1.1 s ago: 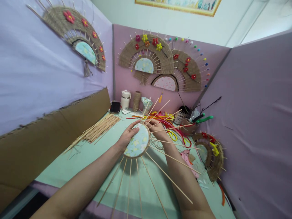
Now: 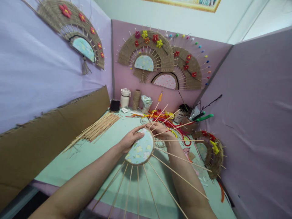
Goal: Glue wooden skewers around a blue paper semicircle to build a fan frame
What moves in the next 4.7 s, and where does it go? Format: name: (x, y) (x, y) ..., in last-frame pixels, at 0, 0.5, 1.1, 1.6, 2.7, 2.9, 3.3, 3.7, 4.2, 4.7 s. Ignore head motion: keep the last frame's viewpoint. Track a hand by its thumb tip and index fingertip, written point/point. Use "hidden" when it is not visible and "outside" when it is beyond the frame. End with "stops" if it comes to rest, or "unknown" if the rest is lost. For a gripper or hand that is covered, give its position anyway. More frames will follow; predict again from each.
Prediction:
blue semicircle fan frame with skewers: (141, 147) (142, 149) (142, 148) (141, 147) (139, 143) (139, 143) (138, 145) (138, 147) (138, 150) (133, 137)
jute twine: (159, 141) (161, 143) (160, 142) (161, 141) (160, 141) (160, 141) (160, 141) (162, 140) (166, 143) (165, 143)
left hand: (145, 134)/(146, 125) (147, 137)/(148, 127) (146, 136)/(146, 127) (146, 135)/(145, 128) (143, 130)/(140, 124) (143, 131)/(142, 124) (141, 132)/(142, 125) (142, 134)/(144, 128) (144, 138)/(147, 132) (132, 125)/(132, 122)

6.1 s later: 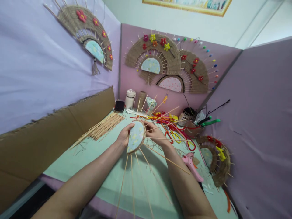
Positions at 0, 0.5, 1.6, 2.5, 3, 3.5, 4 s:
blue semicircle fan frame with skewers: (136, 137) (136, 135) (132, 131) (135, 136) (135, 136) (129, 129) (129, 131)
jute twine: (153, 144) (153, 148) (159, 144) (171, 147) (173, 147) (163, 147) (162, 149)
left hand: (136, 125)/(138, 123) (133, 123)/(137, 122) (132, 126)/(135, 120) (137, 132)/(138, 125) (137, 131)/(139, 124) (128, 123)/(133, 119) (127, 125)/(134, 119)
right hand: (140, 132)/(138, 122) (134, 142)/(134, 122) (145, 129)/(142, 124) (177, 114)/(174, 119) (189, 115)/(189, 123) (149, 144)/(150, 145) (147, 147)/(148, 148)

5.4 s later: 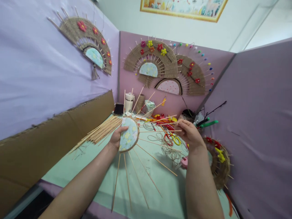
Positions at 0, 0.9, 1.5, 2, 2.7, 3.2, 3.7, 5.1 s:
blue semicircle fan frame with skewers: (129, 134) (125, 129) (126, 130) (129, 131) (128, 127) (128, 126) (126, 125) (128, 125)
jute twine: (170, 151) (161, 154) (162, 153) (169, 154) (171, 155) (172, 156) (167, 154) (170, 155)
left hand: (128, 129)/(135, 123) (124, 124)/(128, 120) (125, 124)/(130, 121) (129, 125)/(134, 122) (129, 126)/(134, 121) (128, 125)/(137, 122) (126, 124)/(133, 119) (128, 123)/(137, 121)
right hand: (177, 122)/(177, 126) (143, 153)/(145, 154) (136, 136)/(135, 127) (137, 130)/(135, 126) (139, 128)/(136, 128) (137, 131)/(135, 132) (152, 132)/(152, 135) (135, 161)/(137, 160)

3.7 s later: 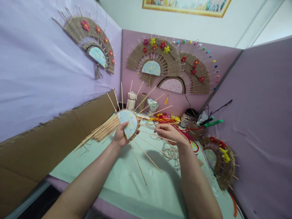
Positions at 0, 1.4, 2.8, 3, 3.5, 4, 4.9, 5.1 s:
blue semicircle fan frame with skewers: (129, 123) (131, 124) (127, 121) (127, 122) (132, 109) (143, 99) (150, 104) (149, 104)
jute twine: (170, 153) (173, 153) (172, 154) (173, 152) (178, 151) (175, 151) (170, 148) (170, 149)
left hand: (129, 122)/(136, 118) (131, 122)/(139, 120) (128, 120)/(135, 117) (127, 120)/(135, 117) (134, 109)/(141, 105) (144, 95)/(152, 92) (153, 101)/(157, 98) (151, 100)/(153, 96)
right hand: (155, 130)/(155, 133) (138, 159)/(140, 159) (157, 145)/(160, 146) (167, 137)/(171, 141) (192, 131)/(193, 137) (162, 140)/(166, 143) (161, 126)/(159, 118) (164, 116)/(165, 115)

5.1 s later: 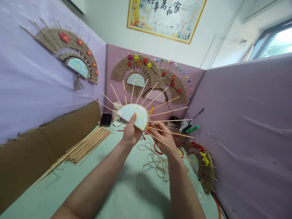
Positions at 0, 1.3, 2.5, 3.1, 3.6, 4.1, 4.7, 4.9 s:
blue semicircle fan frame with skewers: (135, 116) (133, 115) (125, 112) (133, 115) (139, 119) (141, 120) (136, 117) (131, 114)
jute twine: (157, 163) (153, 160) (163, 164) (159, 168) (164, 163) stops
left hand: (136, 113)/(139, 109) (137, 114)/(144, 113) (137, 113)/(136, 109) (139, 114)/(143, 114) (145, 119)/(149, 120) (147, 122)/(150, 122) (143, 120)/(144, 119) (139, 117)/(140, 116)
right hand: (150, 129)/(150, 127) (150, 129)/(147, 124) (178, 139)/(178, 145) (140, 158)/(142, 161) (169, 123)/(166, 126) (171, 122)/(169, 125) (172, 127)/(172, 130) (175, 136)/(177, 139)

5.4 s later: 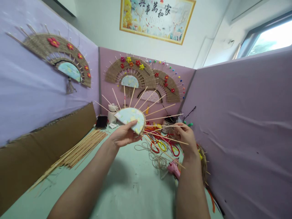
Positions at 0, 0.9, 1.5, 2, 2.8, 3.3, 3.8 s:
blue semicircle fan frame with skewers: (131, 119) (144, 127) (137, 122) (132, 120) (148, 133) (148, 132) (139, 125)
left hand: (138, 122)/(141, 121) (149, 131)/(152, 131) (142, 126)/(144, 126) (137, 124)/(138, 123) (151, 137)/(159, 135) (148, 139)/(156, 133) (141, 130)/(146, 126)
right hand: (174, 125)/(174, 127) (171, 121)/(171, 123) (173, 122)/(175, 124) (185, 124)/(186, 123) (169, 122)/(168, 123) (170, 121)/(169, 123) (172, 121)/(173, 123)

